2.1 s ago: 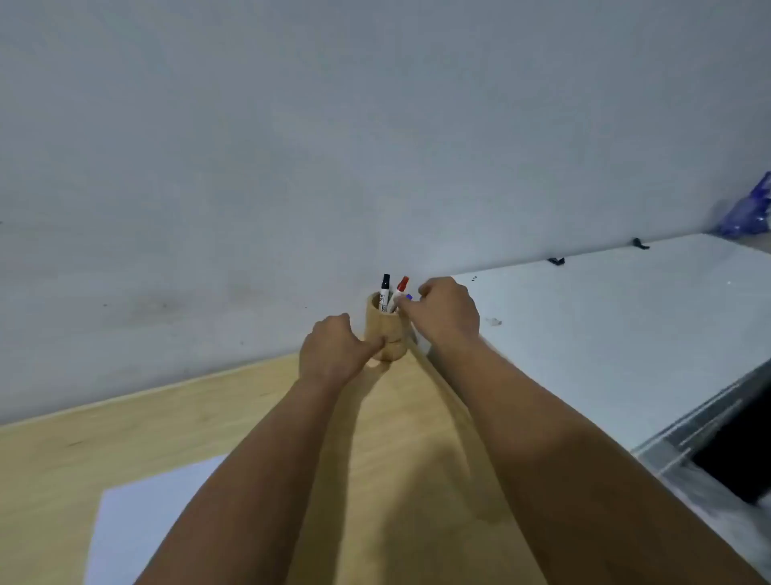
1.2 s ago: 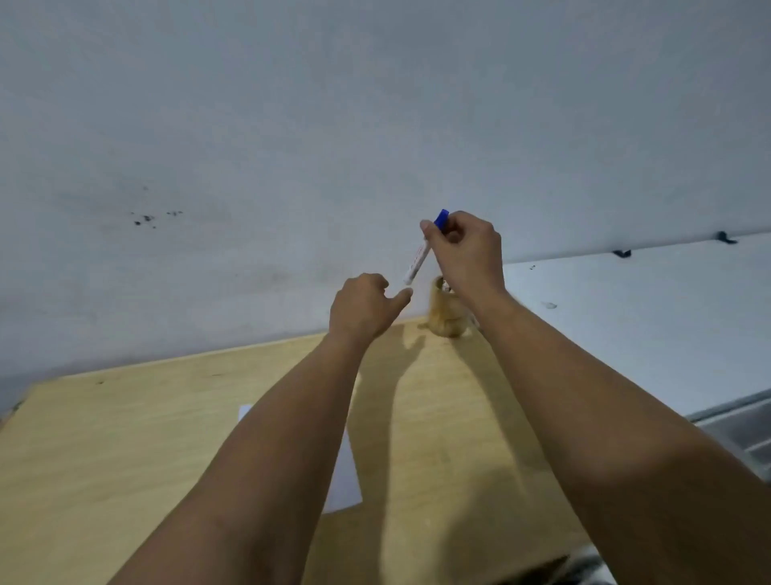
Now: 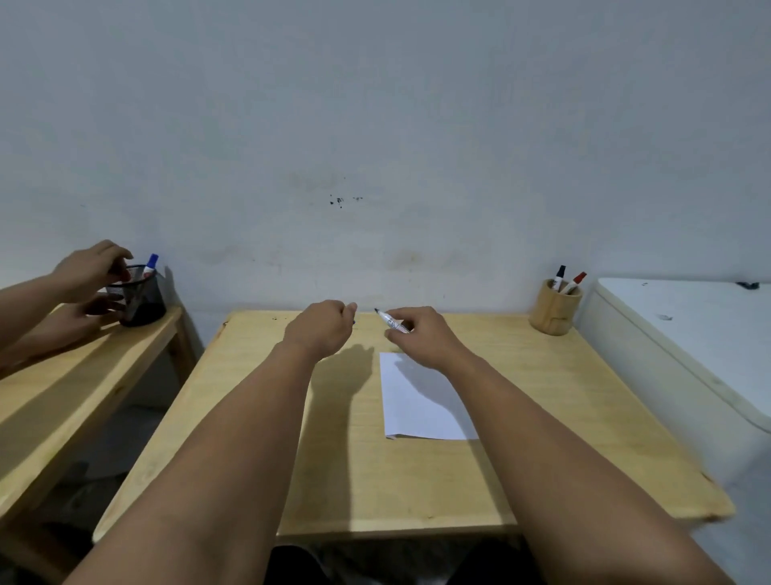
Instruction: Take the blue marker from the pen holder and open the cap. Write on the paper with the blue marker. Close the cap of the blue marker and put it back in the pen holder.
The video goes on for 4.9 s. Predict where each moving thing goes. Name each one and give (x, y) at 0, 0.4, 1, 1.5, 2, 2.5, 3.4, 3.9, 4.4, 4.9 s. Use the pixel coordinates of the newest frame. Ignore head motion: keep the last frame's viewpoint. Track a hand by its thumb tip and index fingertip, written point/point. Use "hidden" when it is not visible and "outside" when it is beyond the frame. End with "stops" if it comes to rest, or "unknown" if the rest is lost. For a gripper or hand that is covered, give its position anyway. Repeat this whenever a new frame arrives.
blue marker: (396, 323) (415, 303) (429, 326) (418, 338) (412, 345) (408, 346) (418, 336) (411, 329) (391, 335) (403, 330)
blue marker cap: hidden hidden hidden (348, 358) (348, 358) (348, 358) (348, 358) (352, 337) (355, 313) (388, 318)
left hand: (348, 303)/(342, 329) (354, 350)/(342, 346) (387, 393)/(374, 372) (397, 421)/(371, 384) (397, 424)/(365, 376) (398, 434)/(362, 375) (391, 388)/(359, 370) (346, 353)/(349, 348) (348, 305)/(353, 310) (382, 310)/(387, 314)
right hand: (395, 334)/(382, 318) (425, 313)/(414, 298) (413, 315)/(402, 330) (392, 327)/(391, 345) (389, 339)/(392, 354) (388, 349)/(391, 364) (393, 328)/(393, 342) (419, 323)/(403, 306) (394, 342)/(390, 332) (404, 337)/(397, 328)

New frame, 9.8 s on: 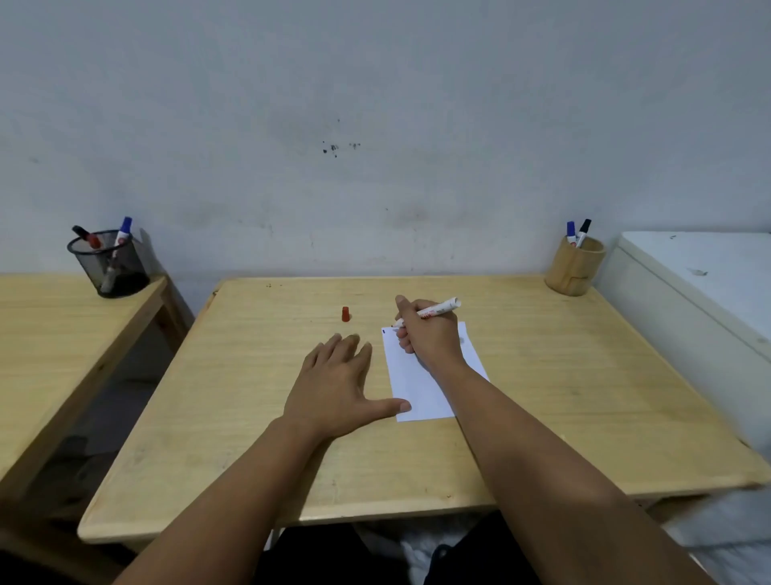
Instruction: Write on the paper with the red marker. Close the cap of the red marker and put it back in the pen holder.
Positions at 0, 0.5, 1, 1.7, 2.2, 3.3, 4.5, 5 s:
red marker: (430, 311) (422, 314) (414, 316) (425, 315) (428, 290) (431, 292) (638, 204) (584, 238)
red marker cap: (346, 314) (346, 314) (346, 314) (346, 314) hidden (408, 270) (660, 172) (582, 224)
left hand: (406, 401)/(370, 344) (405, 405)/(368, 340) (402, 405)/(366, 340) (402, 390)/(370, 350) (354, 314)/(352, 307) (399, 261)/(404, 260) (580, 271)/(546, 236) (599, 271)/(566, 247)
right hand: (398, 302)/(398, 326) (396, 316)/(401, 332) (388, 317)/(393, 333) (391, 306)/(398, 325) (419, 303)/(410, 274) (436, 303)/(427, 287) (638, 193)/(646, 190) (590, 214)/(593, 232)

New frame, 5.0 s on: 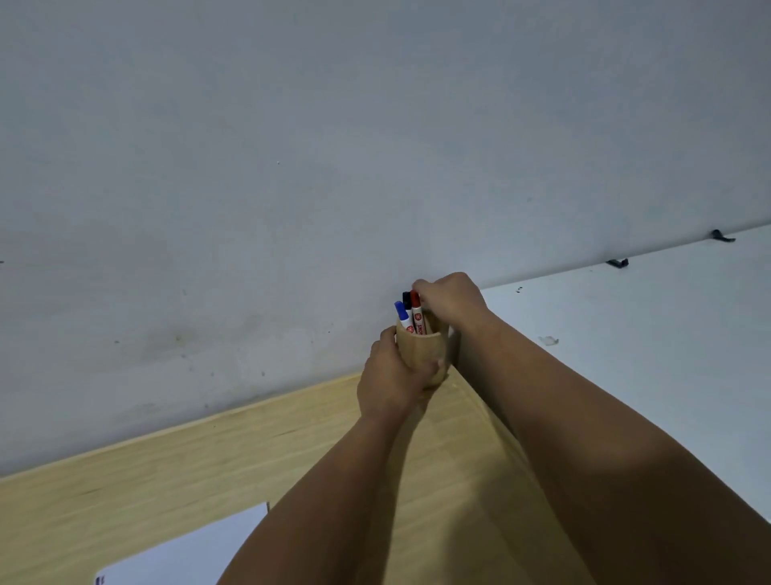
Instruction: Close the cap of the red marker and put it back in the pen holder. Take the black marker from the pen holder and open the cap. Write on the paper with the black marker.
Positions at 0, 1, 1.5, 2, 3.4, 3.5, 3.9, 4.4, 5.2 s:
black marker: (408, 310) (416, 234) (245, 413) outside (137, 548) (145, 542) (152, 544) (145, 553) (141, 548)
black marker cap: (407, 299) (424, 184) (184, 354) outside (34, 577) stops
left hand: (445, 357)/(406, 328) (409, 349)/(358, 312) (142, 355)/(170, 419) outside outside outside outside outside outside
right hand: (421, 283)/(429, 306) (420, 192)/(423, 201) (214, 389)/(215, 383) outside/(12, 562) (86, 540)/(97, 568) (71, 536)/(105, 574) (113, 544)/(120, 575) (117, 559)/outside (109, 568)/outside

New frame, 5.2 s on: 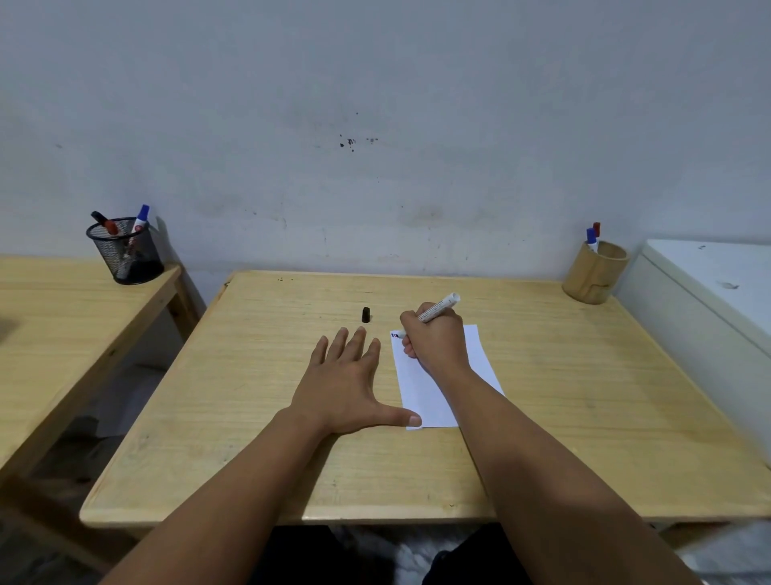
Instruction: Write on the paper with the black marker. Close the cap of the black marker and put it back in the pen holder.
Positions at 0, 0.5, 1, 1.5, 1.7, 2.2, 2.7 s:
black marker: (432, 312) (451, 293) (452, 291) (429, 283) (431, 283) (480, 277) (672, 222)
black marker cap: (366, 315) (366, 315) (383, 294) (398, 263) (410, 264) (467, 262) (687, 188)
left hand: (416, 417)/(377, 335) (374, 316)/(368, 289) (376, 290)/(381, 290) (392, 253)/(397, 256) (403, 254)/(408, 256) (462, 254)/(465, 259) (591, 268)/(562, 239)
right hand: (409, 320)/(414, 334) (412, 278)/(422, 304) (446, 278)/(433, 270) (426, 293)/(423, 278) (428, 291)/(422, 275) (475, 281)/(471, 274) (666, 212)/(679, 203)

